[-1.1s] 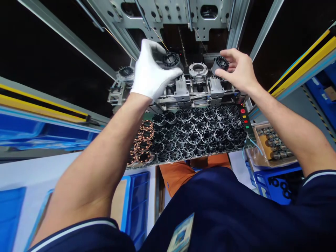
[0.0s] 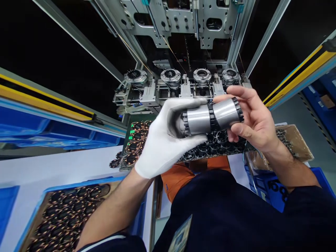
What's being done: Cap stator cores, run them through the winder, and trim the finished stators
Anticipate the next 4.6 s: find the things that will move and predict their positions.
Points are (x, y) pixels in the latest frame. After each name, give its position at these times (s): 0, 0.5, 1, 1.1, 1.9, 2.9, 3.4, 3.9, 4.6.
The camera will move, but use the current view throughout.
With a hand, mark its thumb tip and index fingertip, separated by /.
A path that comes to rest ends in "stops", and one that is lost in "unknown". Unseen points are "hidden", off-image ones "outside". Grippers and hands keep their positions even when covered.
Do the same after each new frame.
unwound stator core: (197, 120) (194, 121) (203, 61) (202, 58) (208, 66) (199, 70) (202, 74) stops
unwound stator core: (227, 113) (224, 116) (241, 55) (237, 64) (230, 71) (226, 74) (227, 76) (229, 74) (233, 73)
left hand: (212, 147)/(200, 101) (205, 138)/(199, 105) (204, 80)/(203, 46) (207, 77)/(200, 52) (224, 73)/(214, 56) (205, 80)/(193, 67) (142, 78)/(137, 52) (156, 82)/(156, 62) (128, 168)/(119, 159)
right hand: (229, 128)/(228, 92) (224, 133)/(221, 100) (239, 67)/(235, 50) (235, 72)/(234, 60) (233, 77)/(229, 66) (224, 89)/(221, 71) (226, 92)/(225, 70) (213, 81)/(211, 61) (243, 100)/(246, 77)

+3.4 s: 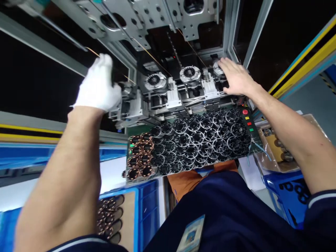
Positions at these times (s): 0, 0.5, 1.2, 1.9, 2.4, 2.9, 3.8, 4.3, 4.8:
unwound stator core: (220, 67) (223, 65) (227, 62) (227, 62) (227, 62) hidden hidden hidden hidden
copper-wound stator: (133, 174) (133, 174) (133, 174) (85, 208) (158, 224) (190, 240) (184, 220) (187, 212) (178, 214)
left hand: (126, 89)/(113, 60) (141, 91)/(137, 67) (133, 182)/(125, 172) (108, 199)/(97, 173) (174, 217)/(177, 208) (218, 240)/(208, 205) (199, 229)/(198, 212) (205, 214)/(198, 201) (199, 217)/(186, 203)
right hand: (223, 88)/(218, 61) (204, 78)/(199, 53) (241, 98)/(242, 68) (251, 138)/(254, 130) (253, 137)/(253, 133) (205, 241)/outside (212, 210)/(204, 219) (205, 222)/(204, 222) (210, 225)/(209, 218)

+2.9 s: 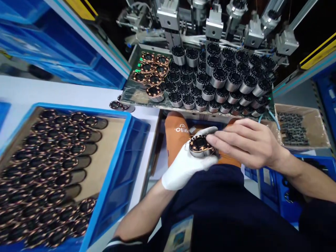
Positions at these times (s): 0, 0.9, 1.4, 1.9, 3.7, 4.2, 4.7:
copper-wound stator: (200, 146) (193, 134) (194, 135) (186, 128) (206, 147) (199, 145) (199, 148)
left hand: (224, 162)/(221, 131) (209, 143)/(207, 136) (213, 142)/(206, 132) (210, 137)/(195, 125) (224, 155)/(209, 137) (216, 153)/(206, 134) unknown
right hand: (219, 148)/(200, 157) (223, 138)/(220, 132) (215, 143)/(212, 145) (222, 144)/(217, 146) (211, 132)/(213, 138) (228, 121)/(228, 127) (202, 140)/(211, 142)

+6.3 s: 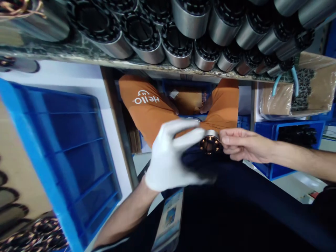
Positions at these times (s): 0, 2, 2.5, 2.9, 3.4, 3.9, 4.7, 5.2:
copper-wound stator: (211, 143) (131, 159) outside (78, 75) (156, 5) outside stops
copper-wound stator: (29, 13) (29, 13) (29, 13) (25, 80) (200, 146) (208, 135) (185, 128) (184, 142)
left hand: (217, 166)/(211, 143) (151, 169)/(140, 142) (56, 146)/outside unknown

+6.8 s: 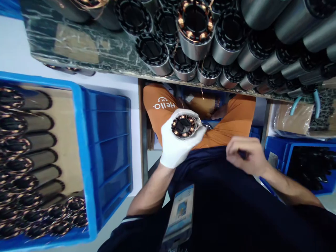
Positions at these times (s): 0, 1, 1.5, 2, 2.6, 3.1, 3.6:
copper-wound stator: hidden (202, 151) (208, 165) (221, 145) (224, 161) (221, 158) hidden
right hand: (220, 157)/(227, 162) (223, 142)/(218, 145) (221, 155)/(230, 162) (230, 145)/(240, 152) (235, 165)/(245, 172) (242, 178)/(243, 167) (240, 149)/(235, 128)

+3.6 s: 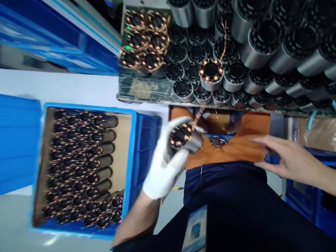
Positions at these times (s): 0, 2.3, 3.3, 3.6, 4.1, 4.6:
copper-wound stator: (130, 59) (207, 148) (219, 157) (222, 160) (225, 166) (225, 171)
right hand: (254, 162)/(248, 142) (227, 163)/(232, 163) (240, 179)/(252, 186) (221, 156)/(226, 150) (222, 159)/(225, 152) (229, 153)/(232, 157)

